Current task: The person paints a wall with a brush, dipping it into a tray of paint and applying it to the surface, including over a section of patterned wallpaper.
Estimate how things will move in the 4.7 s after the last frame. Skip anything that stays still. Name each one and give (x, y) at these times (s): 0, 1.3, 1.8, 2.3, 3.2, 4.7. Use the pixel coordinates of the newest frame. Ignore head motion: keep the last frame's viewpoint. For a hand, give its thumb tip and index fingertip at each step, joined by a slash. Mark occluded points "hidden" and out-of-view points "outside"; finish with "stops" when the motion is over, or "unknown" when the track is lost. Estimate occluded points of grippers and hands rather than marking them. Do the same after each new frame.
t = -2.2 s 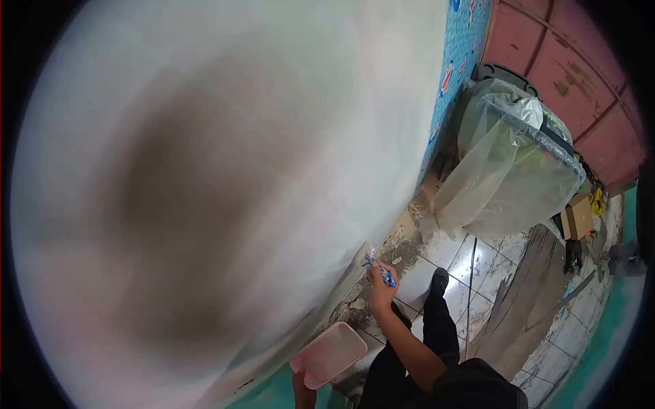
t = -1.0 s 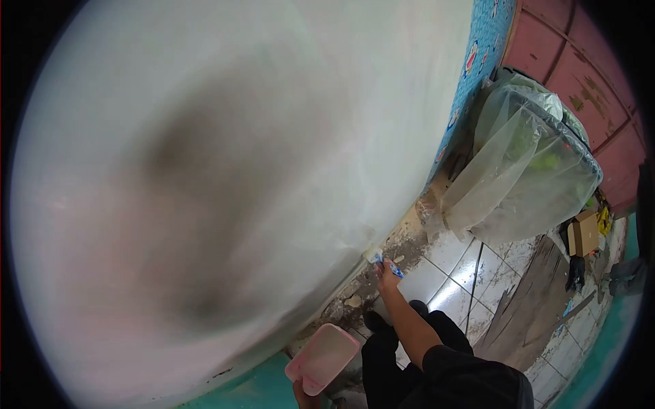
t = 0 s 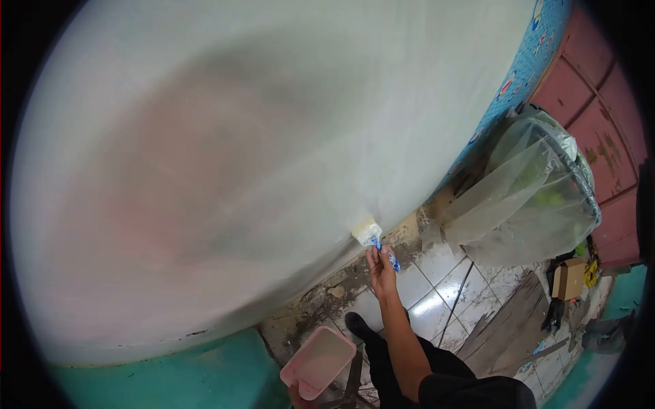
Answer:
paintbrush with blue handle: (376, 242) (374, 236) (374, 250) (394, 223) (388, 235) (418, 187)
pink plastic paint tray: (318, 363) (317, 362) (317, 359) (316, 359) (329, 360) (332, 346)
left hand: (301, 381)/(296, 372) (291, 380)/(297, 372) (297, 377)/(303, 371) (295, 374)/(298, 368) (312, 372)/(312, 368) (311, 362)/(312, 355)
right hand: (384, 250)/(383, 246) (386, 245)/(385, 241) (379, 252)/(381, 252) (409, 241)/(409, 238) (391, 235)/(393, 234) (433, 198)/(431, 195)

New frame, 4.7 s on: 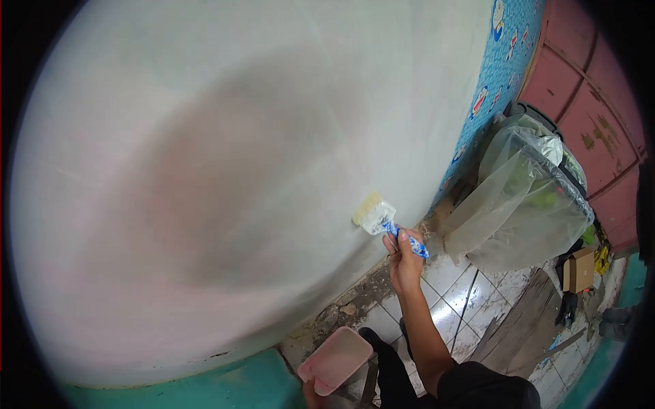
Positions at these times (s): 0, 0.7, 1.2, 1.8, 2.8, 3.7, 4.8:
paintbrush with blue handle: (389, 226) (387, 243) (373, 239) (371, 256) (390, 242) (391, 260) (388, 254)
pink plastic paint tray: (336, 360) (338, 361) (328, 370) (329, 378) (333, 373) (340, 373) (339, 375)
left hand: (317, 374)/(319, 368) (310, 381)/(313, 368) (302, 393)/(306, 377) (303, 401)/(302, 383) (305, 396)/(307, 378) (314, 393)/(317, 380) (312, 395)/(315, 380)
right hand: (402, 234)/(402, 231) (394, 245)/(394, 248) (386, 251)/(387, 245) (378, 259)/(379, 261) (396, 241)/(397, 243) (396, 259)/(398, 258) (393, 256)/(396, 255)

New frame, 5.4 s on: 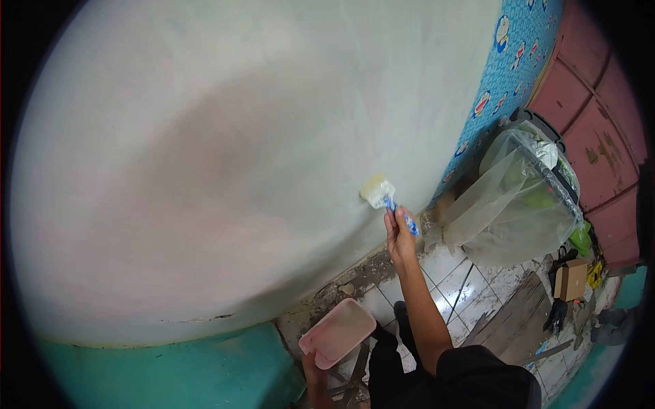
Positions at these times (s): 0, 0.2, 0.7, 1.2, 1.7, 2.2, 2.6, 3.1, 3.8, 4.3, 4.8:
paintbrush with blue handle: (389, 202) (391, 231) (388, 216) (401, 297) (383, 335) (385, 318) (386, 319) (398, 314) (420, 294) (447, 153) (419, 204)
pink plastic paint tray: (338, 333) (335, 337) (331, 337) (358, 330) (373, 327) (376, 326) (380, 327) (376, 325) (371, 307) (340, 290) (318, 297)
left hand: (312, 351)/(315, 339) (308, 352)/(313, 341) (305, 355)/(308, 343) (325, 340)/(326, 325) (340, 329)/(340, 309) (346, 323)/(348, 302) (352, 324)/(357, 303) (347, 321)/(353, 305) (332, 307)/(338, 292) (299, 301)/(312, 290) (283, 316)/(296, 304)
right hand: (401, 212)/(399, 208) (398, 237)/(399, 234) (396, 214)/(397, 213) (404, 296)/(409, 290) (378, 337)/(388, 329) (379, 319)/(389, 312) (382, 321)/(389, 314) (392, 319)/(401, 312) (436, 289)/(434, 285) (469, 168)/(462, 160) (428, 205)/(427, 205)

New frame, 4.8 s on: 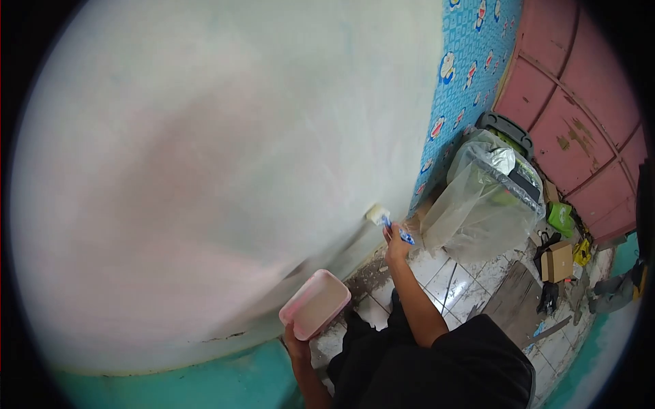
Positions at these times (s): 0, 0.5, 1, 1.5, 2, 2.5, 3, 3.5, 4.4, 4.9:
paintbrush with blue handle: (388, 223) (370, 145) (380, 232) (369, 159) (381, 236) (381, 170) (386, 237) (402, 152) (400, 125) (402, 213)
pink plastic paint tray: (315, 305) (312, 300) (318, 295) (316, 300) (303, 301) (299, 297) (296, 301) (315, 295) (327, 282) (335, 290)
left hand: (291, 322)/(299, 312) (283, 311)/(292, 303) (291, 306)/(298, 298) (288, 313)/(292, 304) (275, 313)/(278, 302) (271, 308)/(274, 297) (269, 312)/(272, 302) (284, 304)/(288, 292) (297, 294)/(297, 284) (307, 304)/(307, 293)
right hand: (395, 223)/(394, 223) (394, 153)/(390, 154) (386, 231)/(387, 231) (390, 171)/(389, 169) (383, 234)/(385, 233) (395, 185)/(392, 179) (390, 233)/(390, 234) (416, 161)/(414, 159) (415, 140)/(411, 138) (405, 210)/(405, 210)

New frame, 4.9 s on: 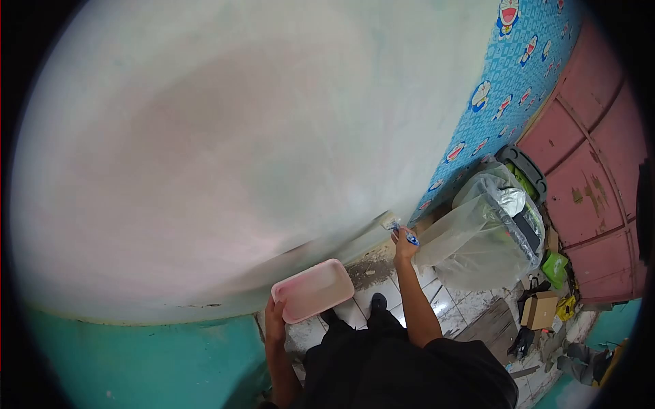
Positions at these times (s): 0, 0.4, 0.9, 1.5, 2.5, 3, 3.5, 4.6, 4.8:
paintbrush with blue handle: (398, 228) (409, 182) (393, 214) (396, 211) (414, 224) (389, 270) (385, 270) (418, 231) (418, 214)
pink plastic paint tray: (313, 290) (315, 292) (299, 296) (307, 306) (355, 288) (375, 284) (380, 285) (357, 276) (349, 280)
left hand: (283, 298)/(286, 287) (284, 300)/(288, 288) (268, 302)/(274, 291) (279, 316)/(282, 303) (325, 300)/(328, 289) (346, 288)/(348, 276) (354, 288)/(353, 275) (328, 291)/(331, 281) (319, 295)/(323, 285)
right hand: (402, 226)/(402, 226) (424, 185)/(421, 183) (401, 221)/(399, 215) (402, 210)/(401, 208) (422, 221)/(419, 220) (384, 272)/(390, 267) (384, 272)/(386, 266) (429, 236)/(427, 233) (428, 219)/(426, 214)

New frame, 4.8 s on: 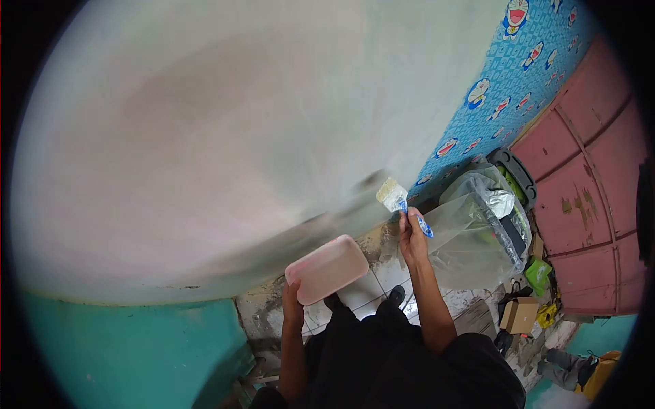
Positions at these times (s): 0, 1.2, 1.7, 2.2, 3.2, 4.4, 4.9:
paintbrush with blue handle: (403, 207) (391, 193) (417, 159) (384, 219) (398, 176) (363, 204) (355, 236)
pink plastic paint tray: (327, 269) (324, 296) (315, 296) (319, 300) (316, 308) (305, 318) (303, 323)
left hand: (296, 282)/(301, 272) (301, 315)/(305, 304) (294, 316)/(298, 305) (298, 319)/(301, 309) (294, 325)/(297, 315) (279, 330)/(282, 321) (281, 333)/(281, 324)
right hand: (413, 213)/(411, 207) (394, 192)/(396, 195) (426, 168)/(426, 165) (388, 221)/(387, 220) (406, 188)/(406, 183) (370, 213)/(371, 210) (357, 235)/(358, 236)

